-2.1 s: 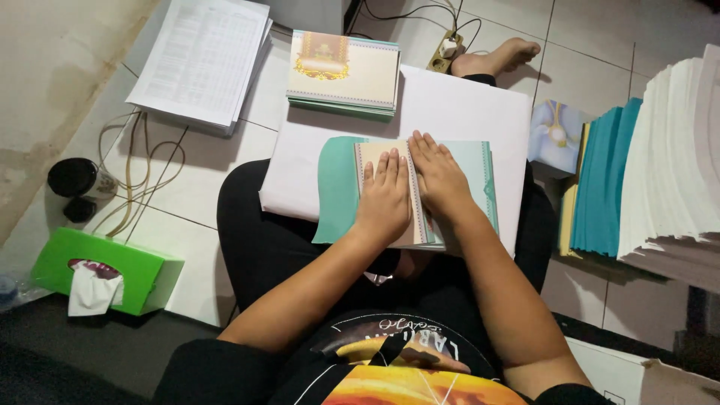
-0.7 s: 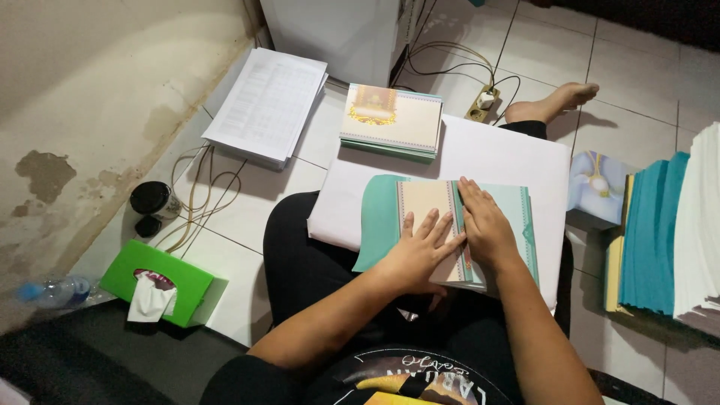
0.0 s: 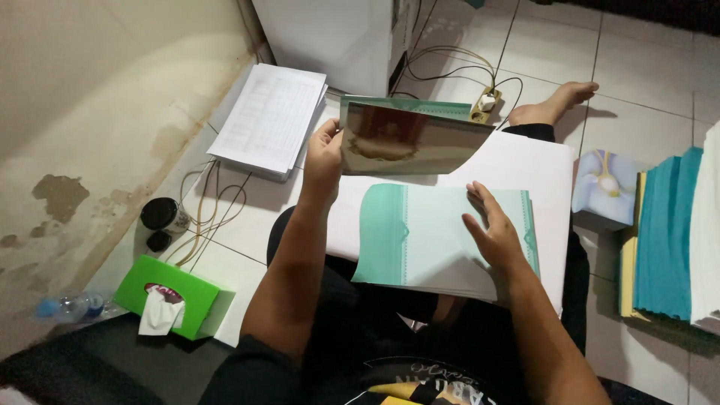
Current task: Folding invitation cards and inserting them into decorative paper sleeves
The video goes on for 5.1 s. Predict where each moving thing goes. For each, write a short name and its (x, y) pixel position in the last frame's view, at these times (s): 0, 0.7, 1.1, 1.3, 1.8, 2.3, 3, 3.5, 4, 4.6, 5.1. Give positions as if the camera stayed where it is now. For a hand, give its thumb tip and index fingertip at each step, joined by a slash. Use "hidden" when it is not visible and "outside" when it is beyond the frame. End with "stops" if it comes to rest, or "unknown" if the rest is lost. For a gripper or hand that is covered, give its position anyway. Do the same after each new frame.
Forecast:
cream and teal invitation card: (411, 137) (448, 206) (450, 210) (450, 209) (386, 125) (380, 130) stops
cream and teal invitation card: (444, 239) (444, 239) (444, 239) (444, 239) (444, 239) (422, 239) (407, 261) (409, 242) (428, 246) (422, 259) (410, 253)
left hand: (352, 129)/(361, 127) (406, 208)/(381, 158) (399, 200)/(405, 191) (397, 196)/(380, 168) (353, 108)/(340, 94) (453, 241)/(451, 214) (450, 248)/(460, 226) (430, 235)/(437, 200) (442, 236)/(439, 207) (418, 274)/(462, 231) (406, 204)/(404, 186)
right hand: (463, 214)/(476, 184) (482, 220)/(503, 190) (499, 214)/(505, 192) (496, 208)/(505, 198) (451, 223)/(455, 211) (486, 227)/(476, 216) (529, 253)/(494, 237) (465, 268)/(449, 234) (469, 245)/(456, 211) (518, 243)/(515, 220) (490, 247)/(480, 220)

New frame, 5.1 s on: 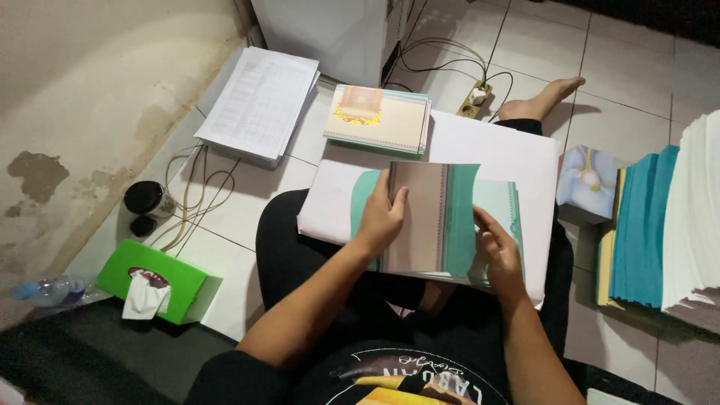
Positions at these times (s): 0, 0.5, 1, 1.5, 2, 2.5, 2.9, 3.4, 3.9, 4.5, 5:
cream and teal invitation card: (428, 218) (417, 234) (419, 230) (420, 233) (425, 232) (411, 230) (410, 231) (417, 229) (416, 231) (405, 122) (382, 106)
left hand: (404, 189)/(402, 172) (442, 232)/(439, 200) (437, 228)/(432, 196) (431, 224)/(431, 194) (429, 230)/(447, 215) (429, 224)/(440, 213) (428, 221)/(428, 193) (429, 216)/(427, 188) (442, 248)/(432, 209) (349, 127)/(352, 124) (348, 106)/(336, 92)
right hand: (485, 233)/(475, 208) (453, 235)/(438, 203) (456, 243)/(440, 212) (460, 275)/(448, 240) (465, 242)/(472, 216) (450, 249)/(438, 230) (440, 239)/(439, 208) (433, 210)/(429, 182) (445, 249)/(444, 219) (461, 217)/(452, 204) (455, 220)/(450, 210)

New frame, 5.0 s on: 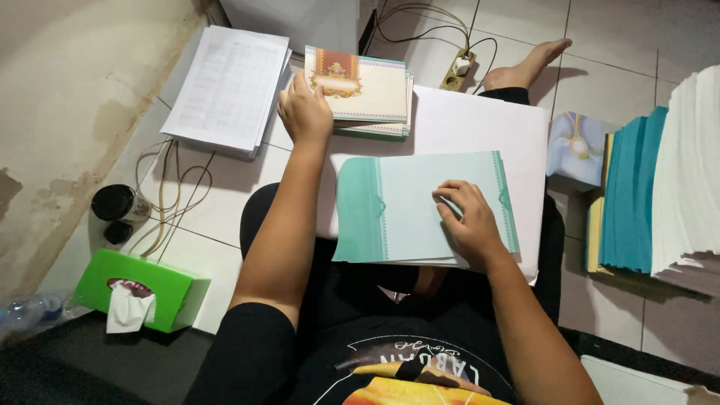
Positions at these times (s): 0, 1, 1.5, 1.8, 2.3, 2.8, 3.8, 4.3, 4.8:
cream and teal invitation card: (422, 207) (422, 207) (419, 203) (425, 205) (427, 209) (449, 209) (441, 214) (438, 220) (437, 226)
stack of unfolded teal cards: (424, 209) (424, 209) (461, 187) (467, 187) (443, 195) (461, 199) (444, 212) (439, 219) (438, 226)
left hand: (319, 89)/(304, 74) (426, 269)/(449, 201) (420, 264)/(457, 208) (423, 261)/(459, 218) (366, 195)/(313, 153) (368, 191)/(353, 161) (380, 192)/(355, 161) (321, 171)/(297, 162) (319, 169)/(299, 159)
right hand: (439, 206)/(433, 195) (491, 211)/(498, 194) (511, 219)/(520, 210) (534, 196)/(512, 198) (498, 224)/(496, 224) (514, 244)/(529, 223) (495, 211)/(497, 201) (495, 213)/(498, 193) (495, 218)/(501, 200)

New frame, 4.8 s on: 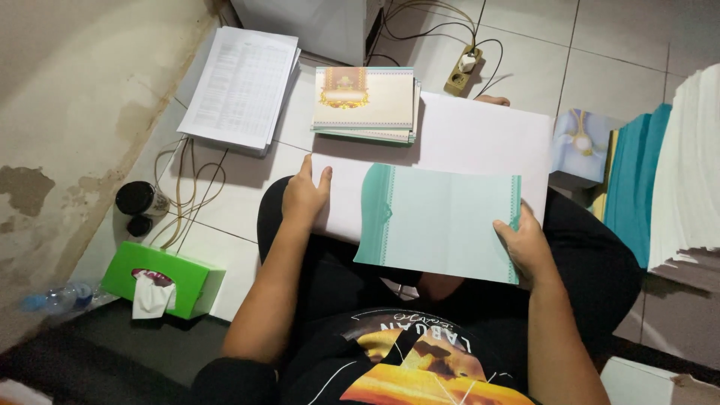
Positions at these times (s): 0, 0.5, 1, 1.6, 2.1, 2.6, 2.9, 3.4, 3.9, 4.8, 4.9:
cream and teal invitation card: (439, 223) (438, 221) (442, 218) (417, 215) (411, 216) (413, 216) (412, 216) (414, 220) (394, 217) (411, 222) (412, 222)
stack of unfolded teal cards: (439, 223) (438, 222) (441, 219) (455, 219) stops
left hand: (327, 169)/(309, 159) (345, 177)/(332, 142) (446, 229)/(450, 197) (392, 189)/(415, 169) (426, 218)/(434, 191) (431, 214)/(430, 184) (430, 216)/(430, 184) (412, 273)/(449, 221) (430, 243)/(447, 222) (430, 221)/(428, 187) (425, 217)/(428, 187)
right hand: (492, 217)/(499, 199) (490, 217)/(495, 204) (485, 231)/(523, 203) (436, 244)/(434, 216) (440, 209)/(439, 181) (449, 236)/(440, 204) (441, 222)/(441, 192) (495, 219)/(485, 198) (502, 212)/(484, 198) (443, 230)/(433, 199) (444, 215)/(432, 183)

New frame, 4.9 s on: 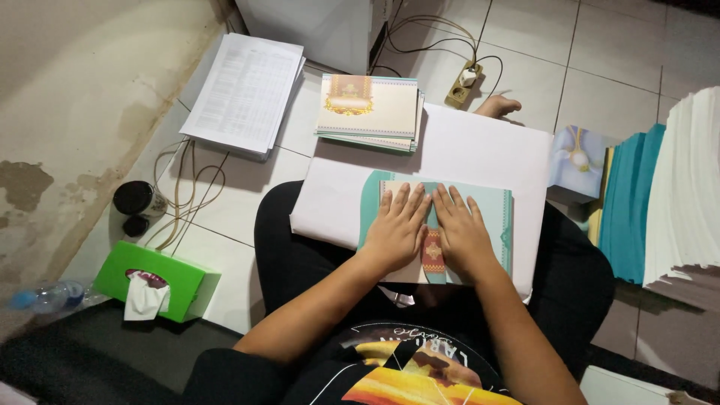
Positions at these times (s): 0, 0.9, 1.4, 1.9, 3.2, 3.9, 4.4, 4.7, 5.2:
cream and teal invitation card: (413, 232) (411, 234) (410, 234) (412, 232) (407, 230) (414, 230) (414, 176) (391, 85) (371, 105)
left hand: (426, 227)/(429, 198) (422, 226)/(427, 191) (407, 218)/(422, 196) (421, 227)/(429, 225) (421, 217)/(423, 190) (407, 281)/(417, 248) (362, 181)/(364, 159) (354, 90)/(329, 59) (377, 166)/(367, 141)
right hand: (444, 226)/(433, 194) (444, 253)/(433, 220) (442, 261)/(452, 210) (464, 235)/(438, 233) (431, 247)/(430, 216) (439, 210)/(436, 185) (448, 190)/(456, 167) (422, 100)/(435, 72) (463, 166)/(482, 151)

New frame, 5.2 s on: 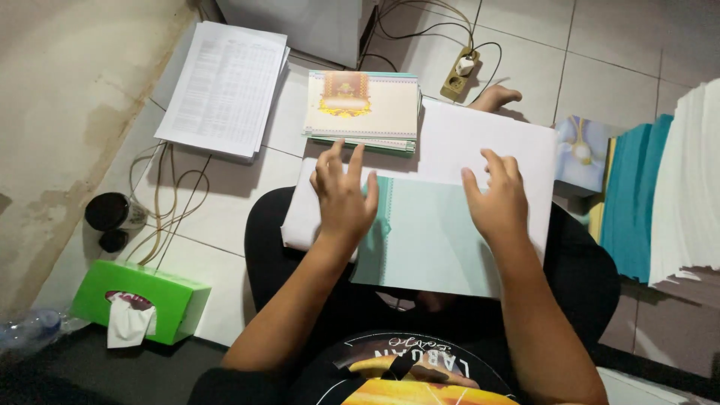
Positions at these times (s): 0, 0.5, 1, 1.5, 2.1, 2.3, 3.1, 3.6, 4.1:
cream and teal invitation card: (430, 236) (438, 247) (441, 246) (437, 238) (431, 231) (433, 233) (431, 232) (434, 230) (420, 221)
stack of unfolded teal cards: (430, 237) (447, 260) (466, 299) (491, 317) (520, 375) stops
left hand: (371, 174)/(360, 148) (373, 212)/(358, 192) (374, 213)/(358, 190) (372, 228)/(366, 209) (468, 333)/(457, 325) (465, 256)/(467, 231) (424, 215)/(446, 215) (447, 227)/(451, 216) (414, 210)/(417, 182)
right hand: (464, 172)/(483, 154) (507, 243)/(516, 230) (508, 228)/(516, 229) (518, 230)/(519, 233) (504, 227)/(517, 231) (483, 252)/(517, 223) (451, 270)/(448, 233) (455, 261)/(455, 223) (441, 252)/(449, 218)

